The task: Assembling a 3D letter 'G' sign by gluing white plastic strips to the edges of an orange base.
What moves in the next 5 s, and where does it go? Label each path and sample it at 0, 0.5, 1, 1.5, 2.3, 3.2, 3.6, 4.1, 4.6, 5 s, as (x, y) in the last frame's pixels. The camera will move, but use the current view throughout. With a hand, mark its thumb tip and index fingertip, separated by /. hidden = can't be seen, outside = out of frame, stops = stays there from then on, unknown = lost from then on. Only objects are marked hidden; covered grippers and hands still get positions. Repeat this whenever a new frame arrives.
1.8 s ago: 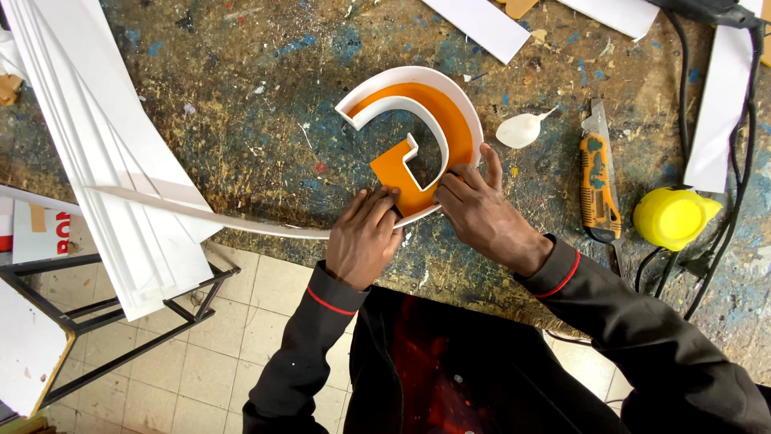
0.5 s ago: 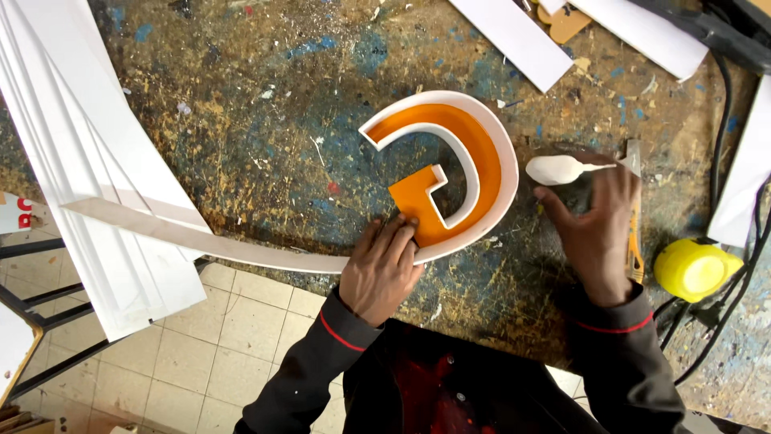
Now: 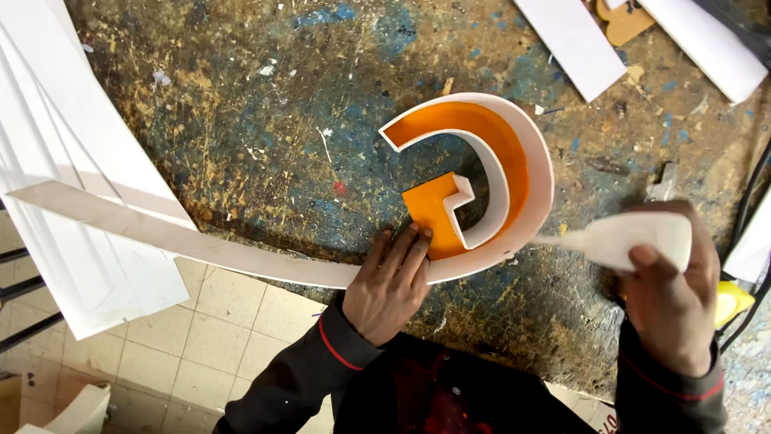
orange letter G with white side strip: (472, 181) (475, 175) (474, 176) (474, 177) (468, 178) (472, 183) (472, 201) stops
small white glue bottle: (632, 241) (506, 268) (493, 258) (502, 255) (598, 220) (603, 187) stops
left hand: (427, 264)/(426, 245) (427, 261)/(428, 242) (429, 261)/(429, 242) (427, 260)/(428, 239) (425, 267)/(422, 252) (437, 256)/(418, 243) (438, 256)/(418, 240) (434, 249)/(418, 236) stops
right hand: (638, 251)/(639, 222) (489, 276)/(497, 245) (471, 268)/(483, 238) (480, 264)/(481, 239) (584, 239)/(602, 216) (572, 305)/(564, 295) (495, 267)/(504, 263) (497, 257)/(509, 265) (506, 268)/(507, 276) (505, 269)/(505, 278)

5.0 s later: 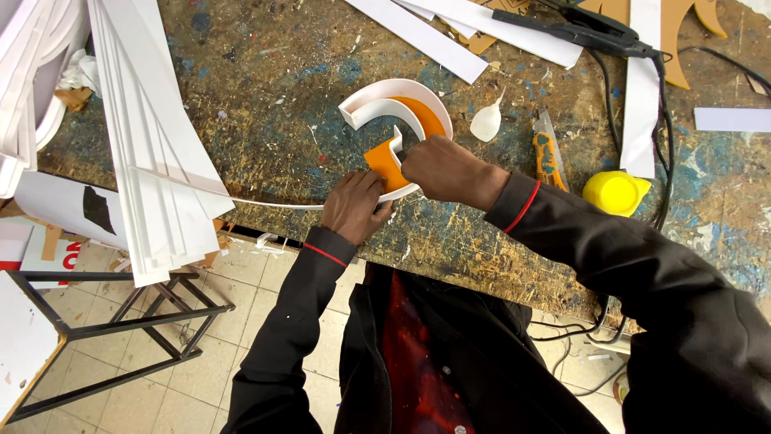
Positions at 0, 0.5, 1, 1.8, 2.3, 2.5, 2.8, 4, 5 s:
orange letter G with white side strip: (398, 135) (399, 136) (400, 132) (402, 122) (411, 102) (410, 100) (411, 100) (413, 107) (411, 106)
black hair straightener: (578, 29) (578, 29) (578, 29) (578, 29) (578, 29) (578, 29) (578, 29) (580, 24) (593, 94)
left hand: (392, 196)/(381, 189) (389, 197)/(382, 184) (389, 196)/(381, 184) (418, 187)/(408, 180) (424, 170)/(416, 162) (424, 167)/(415, 160) (423, 164)/(419, 161) (419, 170)/(414, 165) (410, 172)/(412, 163)
right hand: (426, 172)/(427, 178) (420, 180)/(426, 190) (401, 185)/(404, 193) (421, 170)/(418, 178) (434, 147)/(427, 160) (436, 142)/(425, 157) (441, 145)/(424, 154) (609, 20)/(607, 33) (681, 58)/(668, 51)

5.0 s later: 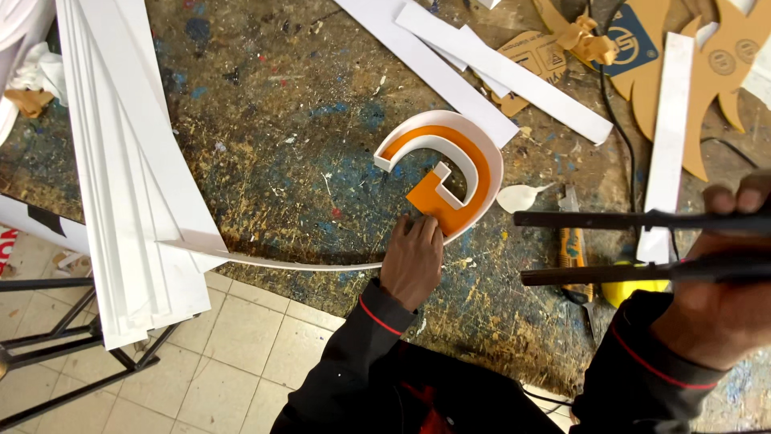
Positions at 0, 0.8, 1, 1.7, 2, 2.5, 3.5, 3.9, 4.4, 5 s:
black hair straightener: (681, 245) (489, 172) (486, 175) (492, 183) (491, 189) (491, 199) (501, 223) (504, 230) (508, 232) (510, 234)
left hand: (436, 241)/(438, 231) (447, 251)/(447, 230) (449, 249)/(448, 231) (443, 243)/(444, 230) (443, 244)/(443, 227) (442, 242)/(442, 228) (460, 236)/(439, 223) stops
right hand: outside (491, 179)/(502, 183) (490, 181)/(501, 185) (495, 193)/(505, 195) (493, 194)/(503, 199) (483, 204)/(494, 205) (478, 210)/(486, 214) (472, 215)/(482, 218) stops

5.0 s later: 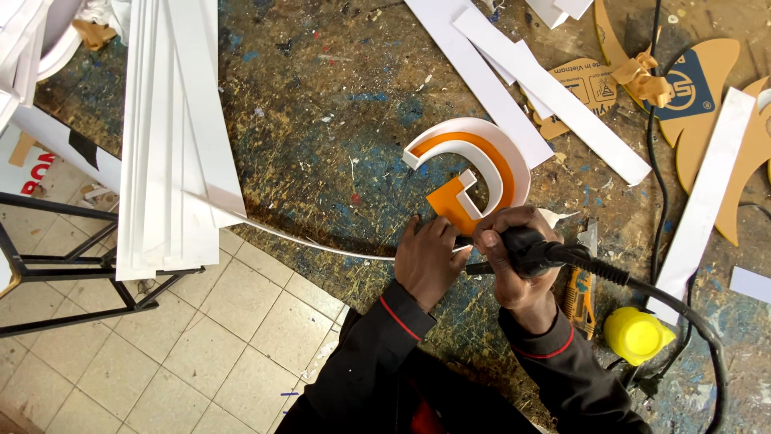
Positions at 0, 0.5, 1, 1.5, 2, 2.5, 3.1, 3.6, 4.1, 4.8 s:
black hair straightener: (518, 251) (517, 251) (515, 250) (515, 251) (515, 249) (513, 247) (515, 247) (520, 246) (723, 152) (648, 159)
left hand: (467, 245)/(456, 231) (467, 245)/(454, 216) (466, 244)/(454, 214) (467, 245)/(455, 215) (466, 245)/(454, 215) (465, 244)/(454, 215) (465, 243)/(454, 215) (465, 245)/(455, 215) (454, 248)/(458, 216) (458, 249)/(456, 232)
right hand: (487, 227)/(493, 233) (487, 227)/(493, 233) (485, 231)/(492, 237) (484, 231)/(492, 237) (483, 231)/(492, 237) (485, 225)/(491, 232) (486, 225)/(494, 232) (486, 224)/(494, 229) outside (510, 247)/(523, 223)

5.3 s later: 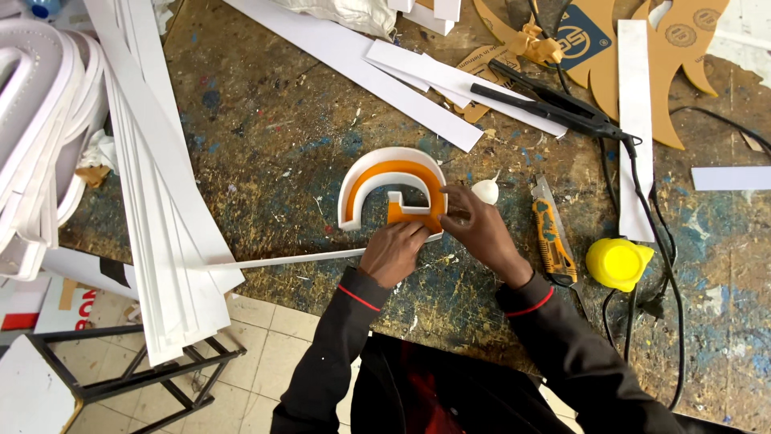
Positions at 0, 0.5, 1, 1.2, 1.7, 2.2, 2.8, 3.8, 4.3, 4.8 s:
orange letter G with white side strip: (393, 194) (390, 202) (391, 201) (388, 201) (392, 198) (387, 199) (388, 198) (413, 217) stops
left hand: (416, 241)/(426, 234) (421, 239)/(432, 228) (420, 242)/(431, 224) (419, 241)/(428, 223) (403, 242)/(399, 233) (390, 244)/(388, 236) (387, 247)/(386, 237) (394, 281)/(403, 267) (407, 272)/(397, 260) (401, 265)/(397, 264)
right hand: (438, 219)/(440, 187) (435, 210)/(435, 180) (436, 210)/(435, 179) (434, 220)/(434, 184) (436, 226)/(431, 216) (435, 225)/(430, 216) (436, 227)/(431, 215) (459, 256)/(462, 246) (456, 243)/(457, 232) (459, 236)/(458, 230)

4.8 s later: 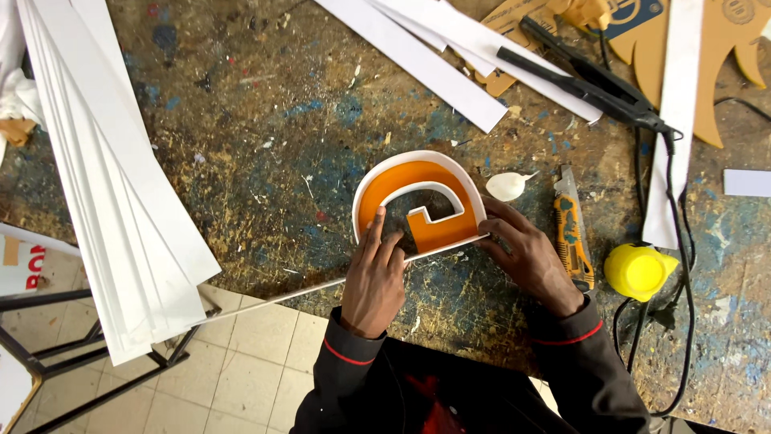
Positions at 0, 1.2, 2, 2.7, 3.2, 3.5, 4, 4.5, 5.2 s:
short white plastic strip: (492, 48) (492, 48) (492, 48) outside (508, 83) outside (442, 31) stops
short white plastic strip: (675, 123) (675, 123) (675, 123) (675, 123) (675, 123) (675, 123) (664, 114) (659, 73) (648, 79)
left hand: (402, 264)/(398, 262) (410, 255)/(400, 262) (407, 256)/(402, 252) (410, 254)/(404, 252) (415, 256)/(405, 256) (416, 258)/(406, 261) (412, 255)/(406, 250) stops
right hand: (475, 241)/(475, 233) (469, 239)/(467, 231) (542, 42)/(548, 40) (454, 30)/outside outside outside (652, 80)/(696, 65) (588, 32)/(597, 0) (462, 59)/(484, 25)

